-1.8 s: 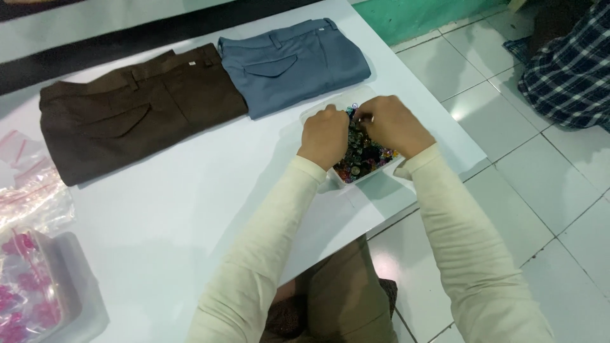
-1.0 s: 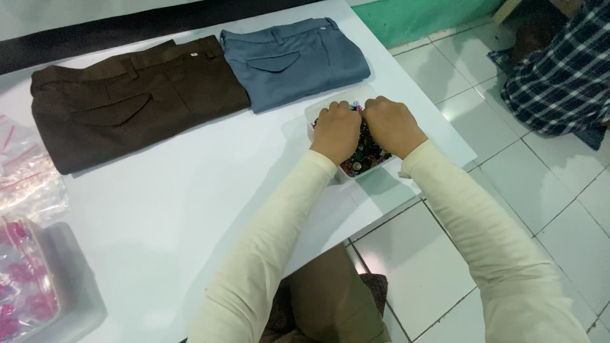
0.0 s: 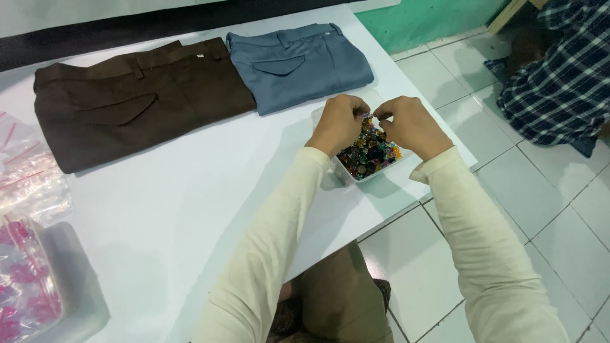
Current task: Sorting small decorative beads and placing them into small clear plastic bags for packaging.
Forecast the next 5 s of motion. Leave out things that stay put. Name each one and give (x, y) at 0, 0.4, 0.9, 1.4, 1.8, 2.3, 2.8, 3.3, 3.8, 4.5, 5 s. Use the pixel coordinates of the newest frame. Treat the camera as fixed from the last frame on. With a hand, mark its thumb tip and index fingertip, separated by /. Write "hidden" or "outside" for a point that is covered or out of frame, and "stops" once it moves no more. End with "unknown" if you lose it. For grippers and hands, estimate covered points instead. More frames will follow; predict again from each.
left hand: (358, 114)/(366, 107) (343, 118)/(348, 113) (363, 117)/(357, 114) (356, 116)/(360, 108) (353, 129)/(350, 141) (351, 128)/(350, 138) (337, 126)/(340, 136) (351, 113)/(354, 118) (255, 141)/(256, 131) (163, 188)/(169, 176) (162, 186)/(167, 179)
right hand: (386, 124)/(378, 119) (378, 124)/(367, 120) (376, 127)/(374, 73) (378, 130)/(373, 93) (383, 141)/(368, 130) (380, 134)/(365, 124) (375, 139)/(361, 125) (376, 128)/(366, 119) (306, 135)/(297, 125) (181, 177)/(174, 176) (184, 176)/(177, 172)

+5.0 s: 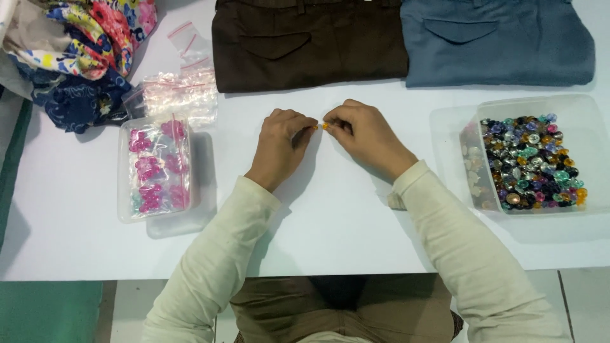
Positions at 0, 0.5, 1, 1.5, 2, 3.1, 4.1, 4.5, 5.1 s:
amber faceted bead: (317, 127) (324, 129) (331, 132) stops
amber faceted bead: (325, 125) (332, 128) (338, 131) stops
left hand: (309, 131)/(316, 126) (313, 129)/(318, 122) (314, 162)/(294, 128) (412, 302)/(433, 265) (522, 110)/(576, 98) (530, 132)/(516, 145) (524, 141)/(518, 148) (539, 133)/(532, 138) (525, 147)/(519, 149)
right hand: (333, 129)/(326, 122) (328, 132)/(324, 124) (351, 161)/(357, 134) (433, 298)/(445, 246) (565, 192)/(553, 177) (586, 164)/(571, 147) (588, 169)/(572, 149) (602, 166)/(590, 146) (577, 156)/(568, 159)

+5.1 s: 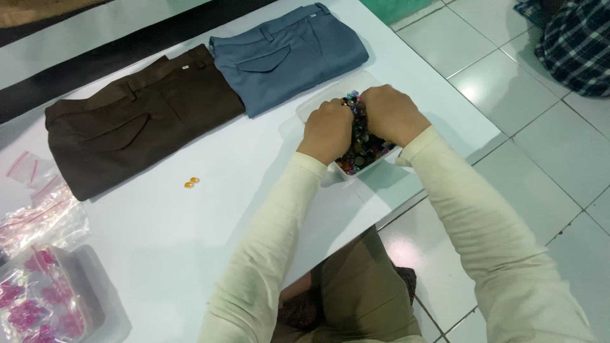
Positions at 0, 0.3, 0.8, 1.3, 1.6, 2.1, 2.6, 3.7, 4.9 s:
amber faceted bead: hidden hidden hidden hidden hidden hidden hidden (288, 119) (192, 190)
amber faceted bead: hidden hidden hidden hidden hidden hidden hidden (323, 112) (202, 181)
left hand: (342, 121)/(340, 123) (347, 102)/(350, 97) (354, 98)/(356, 91) (342, 117)/(348, 111) (342, 117)/(346, 114) (345, 112)/(356, 101) (343, 112)/(353, 103) (277, 129)/(288, 109) (181, 196)/(181, 188)
right hand: (374, 110)/(372, 115) (368, 98)/(360, 94) (369, 104)/(356, 67) (385, 113)/(379, 109) (375, 109)/(373, 115) (373, 110)/(368, 105) (378, 110)/(379, 114) (321, 121)/(312, 111) (189, 183)/(182, 182)

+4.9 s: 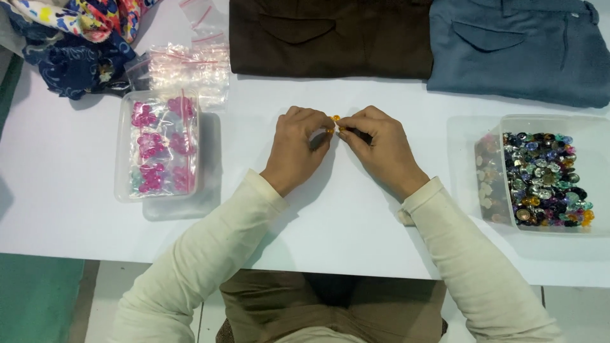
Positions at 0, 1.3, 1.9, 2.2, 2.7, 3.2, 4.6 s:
amber faceted bead: (329, 131) (334, 150) stops
amber faceted bead: (341, 128) (340, 147) stops
left hand: (327, 136)/(333, 130) (314, 132)/(317, 125) (313, 137)/(319, 130) (313, 139)/(318, 134) (355, 168)/(371, 151) (523, 229)/(538, 217) (496, 195)/(497, 198)
right hand: (345, 131)/(339, 125) (349, 139)/(345, 130) (349, 144)/(345, 131) (352, 147)/(348, 132) (390, 199)/(381, 177) (527, 224)/(523, 201) (578, 214)/(564, 216)

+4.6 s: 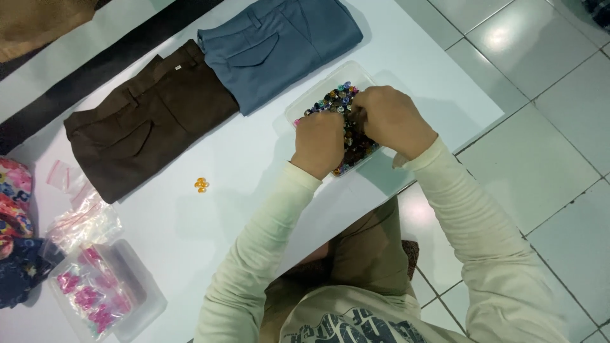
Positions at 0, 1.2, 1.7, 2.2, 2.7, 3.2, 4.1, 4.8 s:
left hand: (330, 131)/(331, 134) (355, 132)/(354, 131) (336, 123)/(340, 116) (340, 123)/(338, 120) (334, 117)/(338, 112) (340, 110)/(342, 102) (323, 126)/(326, 129) (338, 129)/(338, 137)
right hand: (369, 110)/(364, 118) (390, 134)/(390, 134) (372, 118)/(362, 109) (368, 127)/(359, 113) (366, 116)/(357, 101) (348, 117)/(338, 93) (355, 127)/(349, 128) (378, 122)/(366, 119)

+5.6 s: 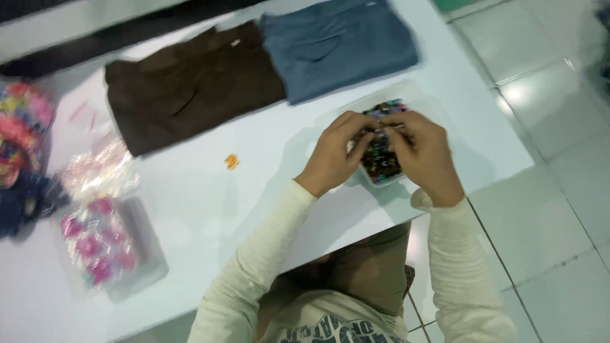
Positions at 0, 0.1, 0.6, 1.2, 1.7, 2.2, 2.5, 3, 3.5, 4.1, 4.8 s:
amber faceted bead: hidden hidden hidden (367, 105) (362, 115) (362, 114) (361, 117) (362, 115) (365, 115) (370, 115) (266, 170)
left hand: (370, 133)/(378, 123) (351, 136)/(358, 126) (383, 134)/(393, 116) (365, 108)/(374, 99) (356, 123)/(363, 118) (356, 119)/(363, 111) (357, 122)/(364, 114) (359, 121)/(364, 113) (361, 120)/(366, 112) (368, 121)/(375, 112) (268, 170)/(265, 165)
right hand: (391, 129)/(382, 118) (374, 133)/(367, 126) (399, 129)/(389, 122) (377, 149)/(370, 133) (396, 132)/(390, 124) (362, 137)/(366, 132) (402, 118)/(402, 127) (375, 125)/(370, 123) (379, 139)/(375, 137) (393, 127)/(392, 123) (296, 169)/(293, 159)

